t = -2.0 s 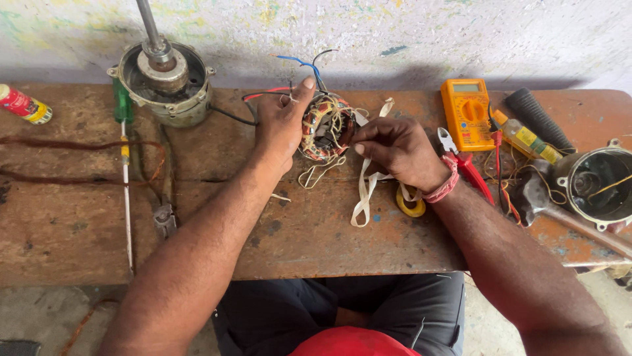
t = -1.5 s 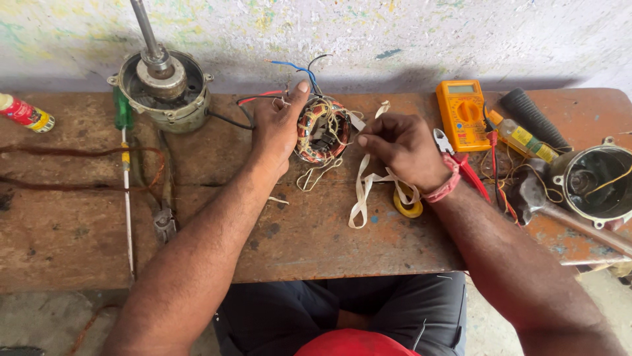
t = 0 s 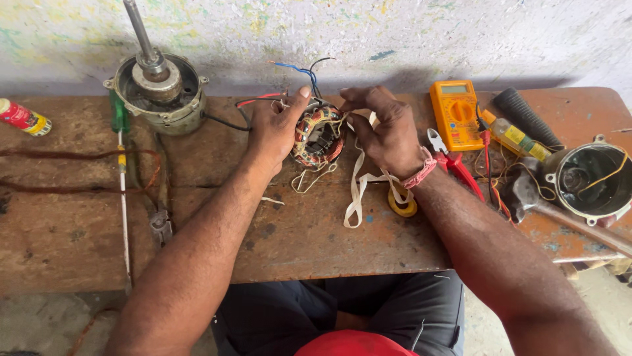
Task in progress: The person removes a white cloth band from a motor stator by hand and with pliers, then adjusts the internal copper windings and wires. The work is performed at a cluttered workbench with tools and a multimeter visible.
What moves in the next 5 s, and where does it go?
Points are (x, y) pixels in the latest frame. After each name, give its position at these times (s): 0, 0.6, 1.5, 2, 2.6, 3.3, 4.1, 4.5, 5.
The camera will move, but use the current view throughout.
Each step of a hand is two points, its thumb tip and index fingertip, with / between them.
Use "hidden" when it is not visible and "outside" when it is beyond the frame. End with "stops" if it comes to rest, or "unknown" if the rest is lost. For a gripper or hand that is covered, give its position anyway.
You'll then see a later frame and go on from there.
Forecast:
right hand: (352, 118)/(345, 98) (380, 163)/(380, 158) (353, 136)/(355, 125) (340, 132)/(343, 121) (307, 210)/(300, 203) (356, 127)/(377, 117) (348, 135)/(355, 133) (353, 132)/(354, 127) (351, 136)/(352, 131)

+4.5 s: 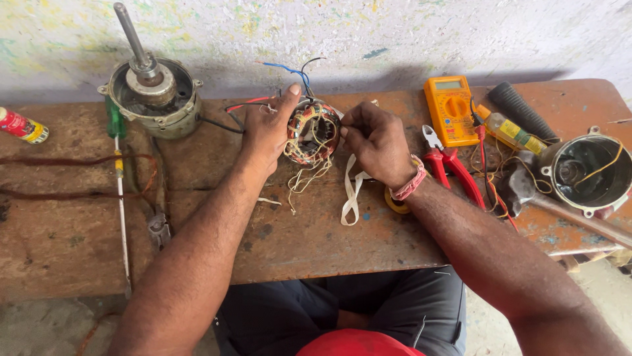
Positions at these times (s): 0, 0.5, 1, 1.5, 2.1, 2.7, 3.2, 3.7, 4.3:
motor stator with copper windings: (312, 133) (312, 132) (311, 132) (315, 137) (309, 139) (312, 138) (316, 136) (250, 103) (236, 115)
left hand: (295, 89)/(296, 99) (293, 89)/(295, 99) (294, 90)/(297, 99) (305, 95)/(302, 108) (313, 113)/(317, 99) (307, 109)/(319, 105) (316, 101)/(320, 98) (196, 71)/(229, 59) (177, 78)/(214, 61)
right hand: (346, 131)/(347, 125) (344, 135)/(345, 130) (336, 161)/(310, 145) (342, 138)/(349, 137) (313, 73)/(317, 77) (360, 55)/(377, 41) (390, 205)/(400, 188) (390, 205)/(404, 184) (324, 182)/(309, 153)

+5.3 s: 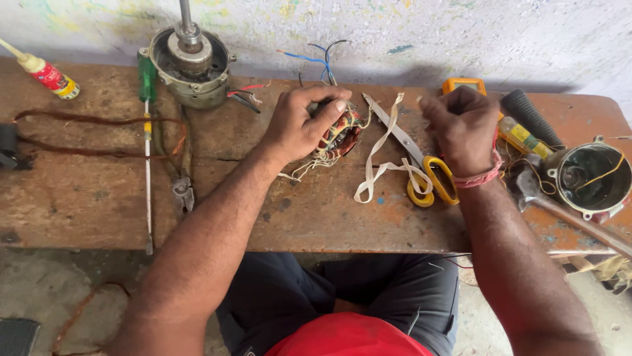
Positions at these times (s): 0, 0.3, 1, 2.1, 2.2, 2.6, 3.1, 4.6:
small white insulation strip: (420, 101) (368, 150) hidden hidden hidden hidden hidden hidden
left hand: (343, 104)/(347, 95) (344, 102)/(346, 94) (349, 101)/(350, 99) (353, 106)/(353, 101) stops
right hand: (423, 102)/(430, 112) (379, 156)/(383, 153) (358, 163)/(338, 146) (363, 168)/(340, 149) (363, 167)/(339, 149) (361, 164)/(340, 148) (361, 164)/(338, 149) (352, 170)/(338, 157)

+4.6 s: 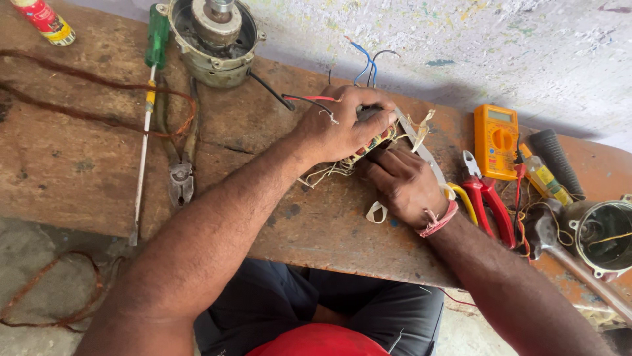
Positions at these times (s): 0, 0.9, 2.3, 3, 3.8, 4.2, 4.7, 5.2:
left hand: (392, 120)/(386, 109) (392, 113)/(383, 107) (382, 130)/(386, 115) (385, 126)/(386, 113) (379, 110)/(380, 103) stops
right hand: (375, 182)/(365, 167) (373, 172)/(378, 170) (364, 181)/(385, 172) (370, 170)/(374, 165) (403, 172)/(401, 163) (386, 186)/(365, 153) (395, 177)/(384, 151) (392, 165)/(388, 155)

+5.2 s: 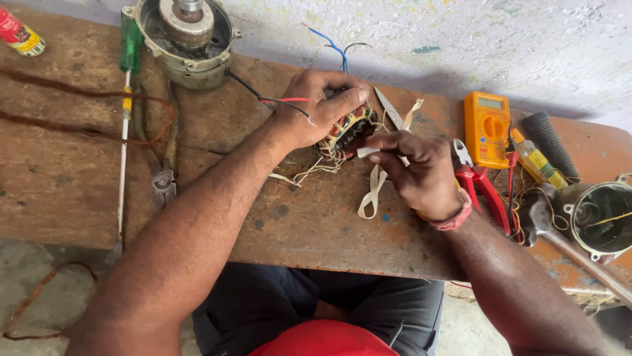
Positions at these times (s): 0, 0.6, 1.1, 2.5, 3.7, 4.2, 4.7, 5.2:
small white insulation strip: (367, 151) (353, 147) hidden hidden (349, 152) (348, 151) stops
left hand: (363, 96)/(362, 96) (374, 100)/(371, 101) (375, 104)/(371, 101) (374, 106)/(370, 101) (373, 107)/(369, 97) (372, 109)/(370, 100) (372, 109)/(368, 99) (355, 97)/(359, 89)
right hand: (378, 156)/(373, 147) (362, 151)/(366, 146) (360, 155)/(360, 147) (358, 153)/(359, 151) (362, 156)/(355, 150) (357, 158)/(352, 154) (361, 157)/(353, 154) (367, 153)/(366, 148)

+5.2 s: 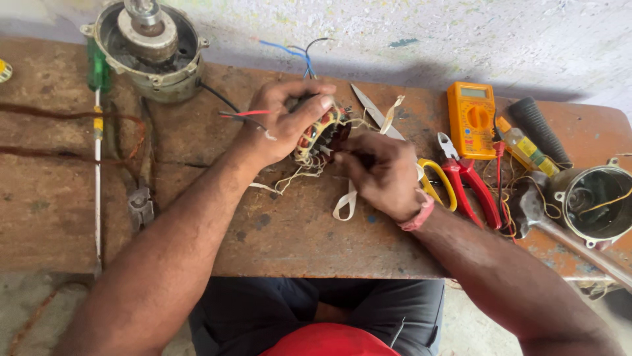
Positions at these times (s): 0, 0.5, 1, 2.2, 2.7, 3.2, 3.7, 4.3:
left hand: (329, 99)/(335, 90) (336, 113)/(338, 100) (337, 112)/(338, 102) (336, 117)/(334, 104) (340, 120)/(340, 105) (338, 116)/(337, 101) (341, 116)/(339, 101) (324, 112)/(331, 99)
right hand: (348, 155)/(347, 150) (335, 189)/(323, 155) (336, 181)/(325, 146) (328, 161)/(335, 157) (322, 170)/(331, 166) (326, 161)/(332, 157) (322, 162)/(336, 155) (361, 160)/(357, 156)

